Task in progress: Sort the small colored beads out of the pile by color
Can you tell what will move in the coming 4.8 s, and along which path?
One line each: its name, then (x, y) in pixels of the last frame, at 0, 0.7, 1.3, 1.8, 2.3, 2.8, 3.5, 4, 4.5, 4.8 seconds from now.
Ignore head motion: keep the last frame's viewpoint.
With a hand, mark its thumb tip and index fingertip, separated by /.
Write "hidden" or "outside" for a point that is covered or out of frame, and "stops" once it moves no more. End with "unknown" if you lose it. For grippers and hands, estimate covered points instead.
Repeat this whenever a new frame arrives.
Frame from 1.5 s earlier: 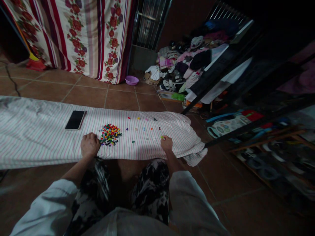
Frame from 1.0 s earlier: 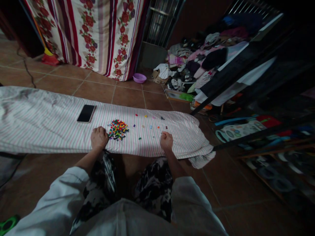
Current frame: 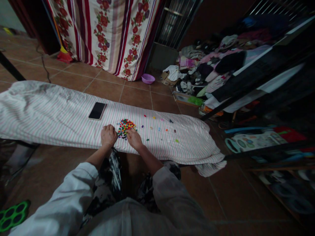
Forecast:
lime green bead: hidden hidden (128, 131) (155, 136) (177, 142) stops
right hand: (128, 135)/(125, 132) (126, 133)/(124, 132) (128, 132)/(126, 132) (155, 138)/(153, 136) (179, 145)/(176, 142) (179, 145)/(176, 142) (166, 140)/(163, 137) (131, 137)/(129, 136) stops

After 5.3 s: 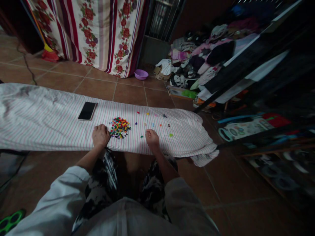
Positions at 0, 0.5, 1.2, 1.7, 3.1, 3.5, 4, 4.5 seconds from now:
gray bead: (146, 131) (156, 134) (155, 134) (154, 135) (154, 135) (154, 135) (154, 135) hidden
gray bead: hidden hidden hidden hidden hidden (111, 133) (120, 127) (151, 131)
right hand: (147, 133)/(145, 131) (157, 137)/(154, 134) (156, 135)/(153, 132) (124, 132)/(122, 131) (113, 130)/(112, 131) (113, 130)/(113, 131) (120, 129)/(120, 129) (152, 133)/(150, 131)

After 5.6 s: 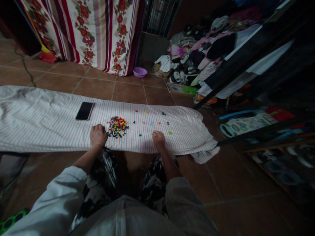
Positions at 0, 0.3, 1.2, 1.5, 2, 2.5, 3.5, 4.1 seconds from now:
dark green bead: hidden hidden hidden hidden hidden (118, 132) (141, 134) (142, 138)
right hand: (155, 136)/(152, 132) (153, 135)/(152, 130) (120, 133)/(118, 132) (121, 132)/(118, 132) (119, 133)/(116, 133) (119, 132)/(118, 133) (142, 136)/(140, 133) (140, 137)/(138, 134)

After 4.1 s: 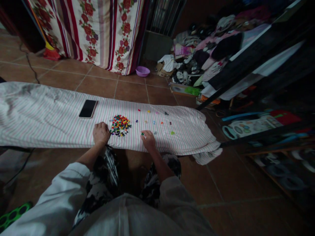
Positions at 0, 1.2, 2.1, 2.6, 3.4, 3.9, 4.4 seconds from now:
left hand: (106, 127)/(107, 127) (106, 127)/(107, 127) (107, 128)/(108, 127) (123, 136)/(114, 125) unknown
right hand: (143, 136)/(141, 133) (116, 134)/(113, 133) (131, 137)/(127, 135) stops

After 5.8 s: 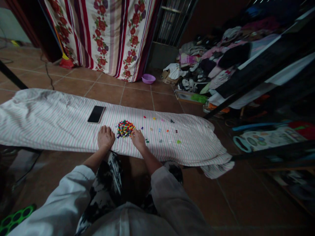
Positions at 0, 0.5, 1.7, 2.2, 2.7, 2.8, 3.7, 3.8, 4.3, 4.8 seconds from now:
yellow bead: hidden (131, 134) (139, 129) (155, 121) (156, 120) (156, 120) (155, 118) stops
right hand: (133, 135)/(131, 134) (131, 134)/(130, 134) (141, 130)/(137, 128) (155, 124)/(153, 122) (158, 121)/(155, 119) (157, 121)/(155, 119) (153, 122)/(150, 120) (149, 123)/(146, 121) (137, 129)/(133, 127) (130, 132)/(125, 128)

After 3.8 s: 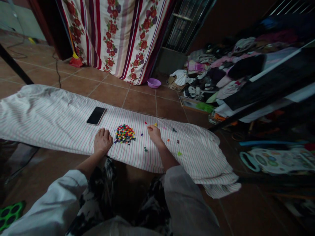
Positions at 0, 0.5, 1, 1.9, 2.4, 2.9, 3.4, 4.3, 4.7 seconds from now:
dark green bead: hidden hidden hidden hidden hidden hidden hidden (129, 141) (144, 140)
right hand: (150, 130)/(146, 128) (136, 135)/(132, 133) (129, 137)/(124, 133) (133, 142)/(130, 137) (134, 143)/(131, 139) (132, 141)/(129, 139) (130, 140)/(128, 139) (130, 142)/(128, 139) (144, 142)/(142, 140)

